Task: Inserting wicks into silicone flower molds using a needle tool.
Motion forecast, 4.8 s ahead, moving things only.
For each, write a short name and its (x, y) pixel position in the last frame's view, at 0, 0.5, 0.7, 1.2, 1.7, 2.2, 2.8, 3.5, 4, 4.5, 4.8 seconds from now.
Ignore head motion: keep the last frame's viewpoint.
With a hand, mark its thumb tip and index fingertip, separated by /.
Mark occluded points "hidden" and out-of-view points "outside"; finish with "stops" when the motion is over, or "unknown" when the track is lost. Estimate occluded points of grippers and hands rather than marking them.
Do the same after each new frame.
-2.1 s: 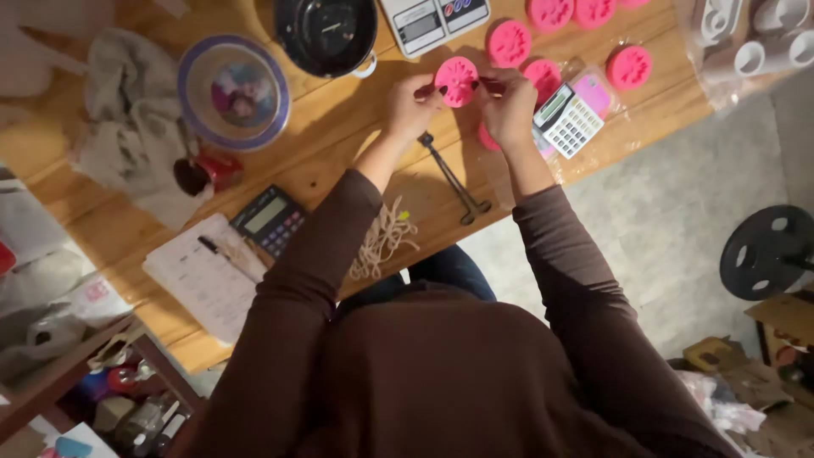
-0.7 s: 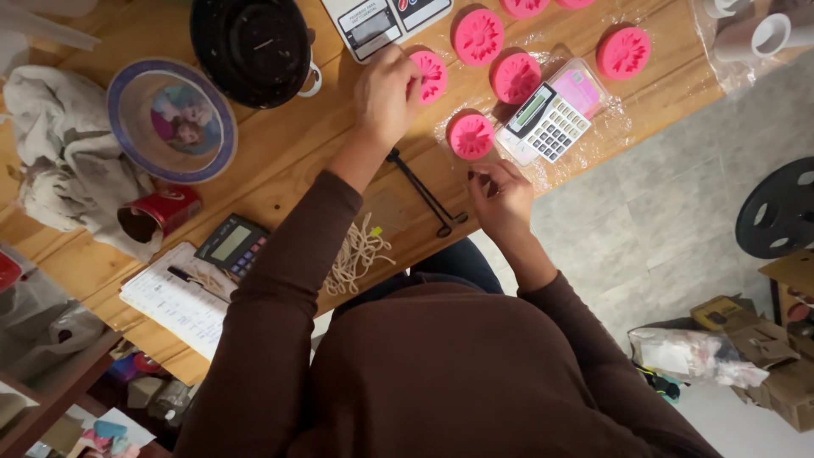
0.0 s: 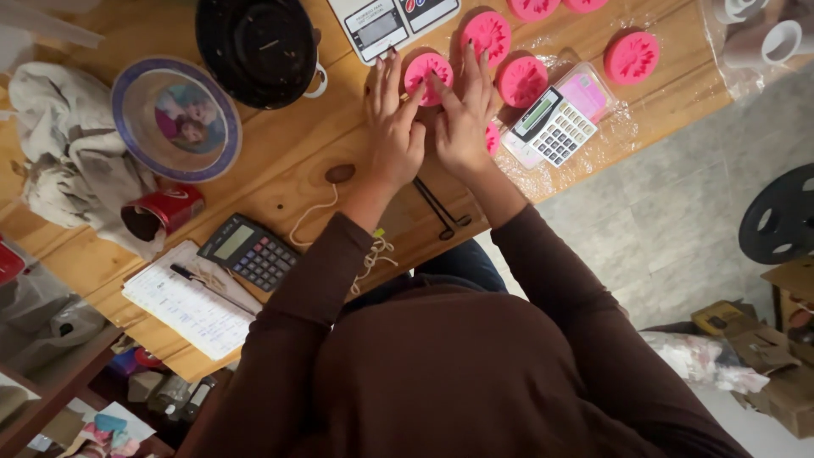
pink silicone flower mold: (490, 137) (490, 137) (481, 139) (396, 271) (318, 298) (273, 324) (255, 344) (257, 340) (250, 312) (254, 415) outside
bundle of white wick string: (370, 258) (370, 258) (370, 258) (370, 258) (370, 258) (370, 258) (370, 258) (370, 258) (370, 258) (363, 275) (372, 374)
left hand: (415, 121)/(426, 80) (396, 121)/(405, 75) (340, 187)/(349, 158) (321, 263)/(322, 250) (310, 265)/(320, 246) (314, 298)/(272, 254) (303, 304)/(256, 280) (267, 302)/(281, 272) (252, 277)/(261, 257) (265, 331)/(276, 301) (343, 446)/(371, 408)
right hand: (445, 116)/(430, 77) (518, 122)/(529, 90) (479, 174)/(484, 158) (429, 242)/(429, 241) (412, 218)/(416, 214) (418, 211)/(422, 207) (423, 191)/(433, 188) (418, 199)/(424, 187) (386, 169)/(390, 163) (372, 223)/(371, 218) (482, 366)/(485, 358)

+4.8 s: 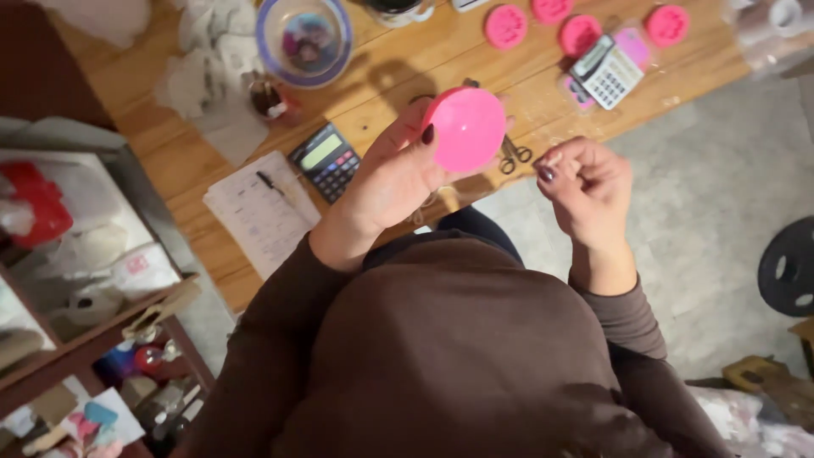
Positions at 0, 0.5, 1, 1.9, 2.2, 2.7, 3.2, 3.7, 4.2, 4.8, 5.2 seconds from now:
pink silicone flower mold: (464, 130) (608, 169) (647, 182) (669, 211) (657, 211) (633, 191) (637, 181) (647, 190) (651, 189) (632, 196) (633, 212)
bundle of white wick string: (432, 201) (466, 213) (481, 230) (504, 207) (502, 207) (500, 217) (480, 213) (488, 206) (490, 206) (506, 215) (502, 216)
left hand: (433, 139)/(467, 99) (574, 180)/(595, 161) (616, 188)/(645, 149) (645, 258)/(686, 186) (633, 247)/(678, 184) (625, 221)/(649, 155) (621, 211)/(647, 145) (640, 227)/(654, 148) (637, 219)/(660, 152) (612, 216)/(645, 156) (618, 234)/(652, 175)
right hand: (546, 173)/(549, 170) (616, 212)/(619, 209) (623, 204)/(631, 205) (637, 234)/(653, 233) (641, 220)/(708, 236) (679, 225)/(706, 214) (613, 212)/(631, 199) (630, 215)/(642, 215) (630, 207)/(646, 214) (723, 219)/(723, 226) (655, 226)/(689, 213)

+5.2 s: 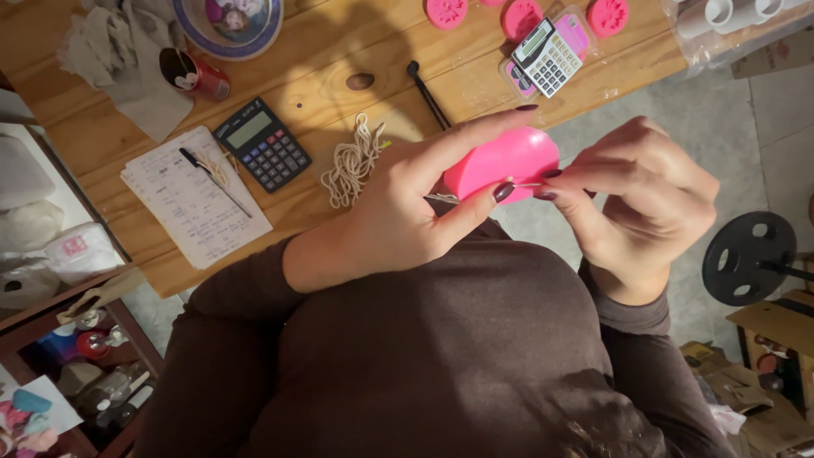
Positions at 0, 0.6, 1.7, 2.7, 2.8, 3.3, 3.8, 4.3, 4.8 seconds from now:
pink silicone flower mold: (502, 165) (504, 163) (500, 158) (474, 137) (483, 151) (479, 157) (471, 155) (466, 152) (465, 126)
bundle of white wick string: (352, 163) (356, 158) (359, 156) (347, 162) (343, 164) (355, 142) (366, 152) (376, 161) (385, 169)
thin metal needle: (532, 186) (524, 173) (518, 168) hidden hidden hidden hidden hidden hidden
left hand: (494, 191)/(513, 124) (494, 191)/(523, 119) (487, 171)/(518, 128) (460, 165)/(467, 98) (456, 154)/(464, 123) (446, 171)/(481, 132) (457, 175)/(457, 165) (444, 152)/(444, 147) (447, 159)/(432, 90)
right hand: (534, 183)/(561, 168) (532, 174)/(551, 164) (533, 170)/(544, 165) (602, 140)/(603, 140) (590, 136)/(586, 132) (497, 180)/(490, 164) (484, 189)/(481, 169) (485, 183)/(479, 166) (471, 164)/(493, 148)

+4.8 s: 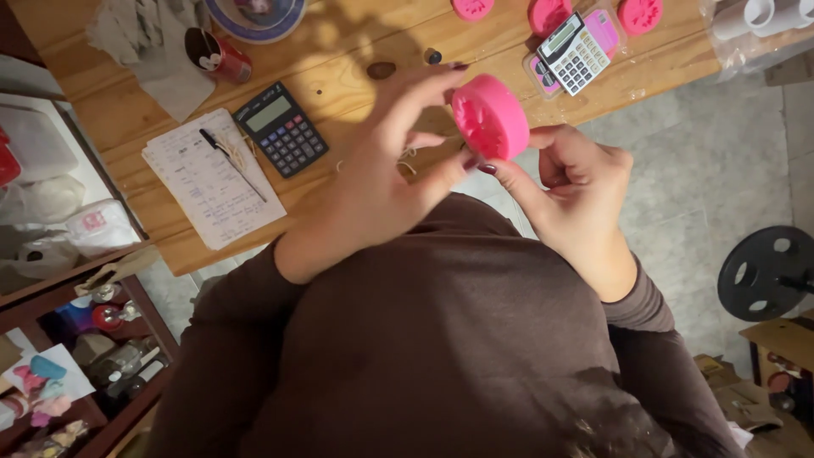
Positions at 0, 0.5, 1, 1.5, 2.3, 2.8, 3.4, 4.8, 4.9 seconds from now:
pink silicone flower mold: (490, 118) (361, 75) (348, 83) (355, 91) (347, 102) (348, 103) (349, 105) (474, 97) (479, 101)
black wick trimmer scissors: (435, 59) (435, 59) (435, 59) (452, 81) (400, 133) (409, 137) (421, 151) (430, 58) (430, 58)
bundle of white wick string: (404, 159) (374, 160) (377, 149) (383, 160) (383, 164) (385, 167) (385, 167) hidden hidden
left hand: (469, 152)/(458, 80) (372, 106)/(347, 37) (347, 105)/(337, 45) (348, 105)/(354, 56) (342, 110)/(345, 71) (336, 107)/(351, 77) (338, 108)/(352, 77) (435, 131)/(434, 100) (438, 125)/(440, 98)
right hand: (492, 159)/(516, 143) (473, 110)/(467, 106) (427, 99)/(428, 92) (481, 141)/(489, 136) (470, 188)/(439, 186) (475, 185)/(443, 186) (461, 190)/(454, 192) (491, 137)/(497, 114) (486, 145)/(502, 113)

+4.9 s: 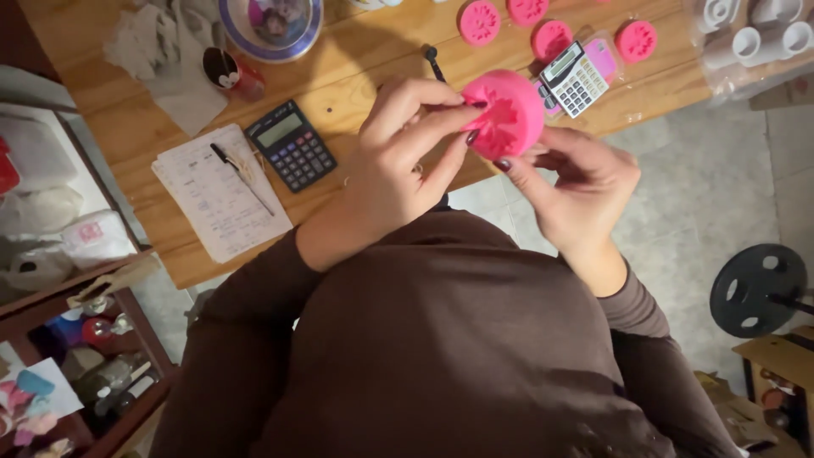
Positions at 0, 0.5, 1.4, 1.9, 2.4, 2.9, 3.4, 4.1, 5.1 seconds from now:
pink silicone flower mold: (502, 114) (507, 134) (505, 77) stops
pink silicone flower mold: (552, 39) (552, 39) (552, 39) (552, 39) (551, 42) (420, 132) (326, 136) (323, 136) (337, 143)
left hand: (468, 135)/(474, 111) (485, 150)/(484, 131) (434, 132)/(434, 115) (371, 129)/(371, 114) (391, 133)/(392, 120) (392, 137)/(397, 121) (319, 144)/(314, 110) (323, 150)/(325, 125) (314, 134)/(332, 135)
right hand: (508, 154)/(523, 126) (498, 181)/(527, 150) (511, 101)/(508, 96) (522, 117)/(523, 116) (540, 44)/(564, 15) (441, 147)/(435, 94) (415, 142)/(424, 140) (434, 153)/(442, 143) (420, 181)/(420, 179)

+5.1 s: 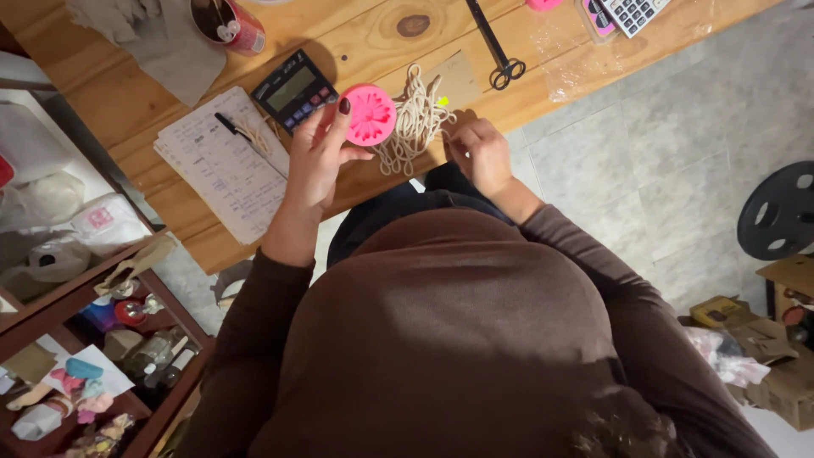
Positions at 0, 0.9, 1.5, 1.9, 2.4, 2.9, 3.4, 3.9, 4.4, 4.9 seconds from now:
pink silicone flower mold: (366, 114) (477, 104) (513, 117) (545, 129) (574, 141) (575, 158) (584, 171) (593, 177) (584, 162) (587, 166)
bundle of white wick string: (411, 125) (447, 186) (471, 205) (513, 187) (637, 176) (565, 196) (498, 216) (495, 218) (495, 205) (498, 208)
thin metal needle: hidden hidden (606, 127) (574, 135) (597, 154) (603, 176) (609, 199) (605, 176) (614, 196) (620, 186)
left hand: (343, 108)/(361, 105) (449, 124)/(447, 65) (506, 142)/(510, 103) (517, 152)/(533, 116) (570, 199)/(568, 158) (562, 199)/(562, 162) (568, 213)/(570, 178) (572, 210)/(569, 170) (562, 192)/(560, 154) (563, 199)/(560, 149)
right hand: (452, 145)/(454, 143) (592, 129)/(607, 132) (611, 143)/(617, 133) (578, 146)/(601, 137) (596, 165)/(618, 164) (647, 182)/(663, 183) (617, 192)/(639, 195) (624, 177)/(644, 175) (628, 204)/(644, 201) (620, 181)/(635, 187)

